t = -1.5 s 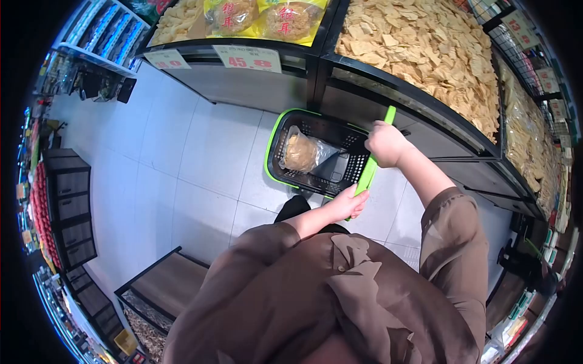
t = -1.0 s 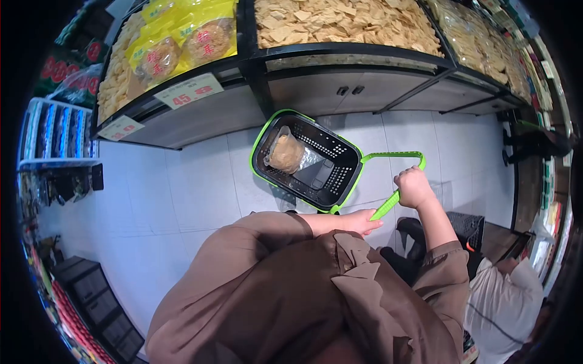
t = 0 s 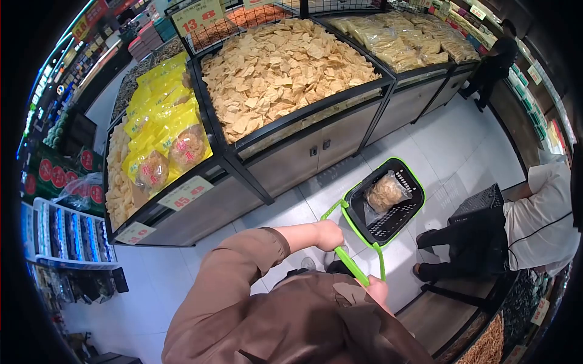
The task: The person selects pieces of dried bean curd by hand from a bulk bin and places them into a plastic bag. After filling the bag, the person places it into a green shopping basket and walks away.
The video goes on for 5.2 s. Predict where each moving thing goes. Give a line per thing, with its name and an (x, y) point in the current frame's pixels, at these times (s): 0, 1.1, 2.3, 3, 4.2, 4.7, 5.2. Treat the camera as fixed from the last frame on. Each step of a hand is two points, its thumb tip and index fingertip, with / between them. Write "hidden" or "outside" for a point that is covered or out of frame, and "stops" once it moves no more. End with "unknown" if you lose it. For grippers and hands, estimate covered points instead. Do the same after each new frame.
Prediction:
green and black shopping basket: (383, 204) (433, 140) (439, 102) (453, 97) (460, 83) (462, 80) (470, 81)
left hand: (332, 248)/(331, 246) (397, 171)/(393, 170) (409, 121)/(406, 119) (434, 116)/(430, 114) (449, 94)/(448, 95) (455, 90)/(453, 90) (463, 91)/(460, 90)
right hand: (353, 281)/(368, 288) (414, 201)/(424, 210) (423, 142)/(433, 153) (449, 131)/(457, 140) (463, 106)/(470, 112) (466, 102)/(473, 109) (474, 101)/(480, 107)

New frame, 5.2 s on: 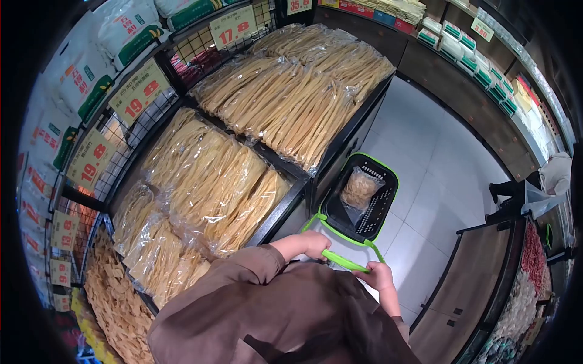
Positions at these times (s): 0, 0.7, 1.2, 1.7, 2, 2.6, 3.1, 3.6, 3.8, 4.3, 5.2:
green and black shopping basket: (358, 199) (387, 180) (391, 155) (389, 136) (393, 131) (415, 108) (420, 109) (416, 115) (416, 112) (407, 105) (368, 70)
left hand: (325, 260)/(323, 251) (350, 236)/(348, 228) (363, 212)/(362, 204) (373, 184)/(372, 178) (378, 179)/(377, 174) (414, 153)/(407, 150) (439, 143)/(433, 138) (413, 82)/(409, 82) (415, 74)/(411, 74) (405, 59)/(402, 59) (418, 59)/(416, 60)
right hand: (353, 274)/(371, 276) (379, 248)/(396, 247) (390, 223)/(401, 227) (399, 197)/(408, 201) (403, 192)/(413, 196) (432, 156)/(456, 154) (452, 155)/(453, 157) (475, 159)/(477, 159) (477, 146)/(479, 146) (471, 121)/(472, 121) (426, 90)/(425, 93)

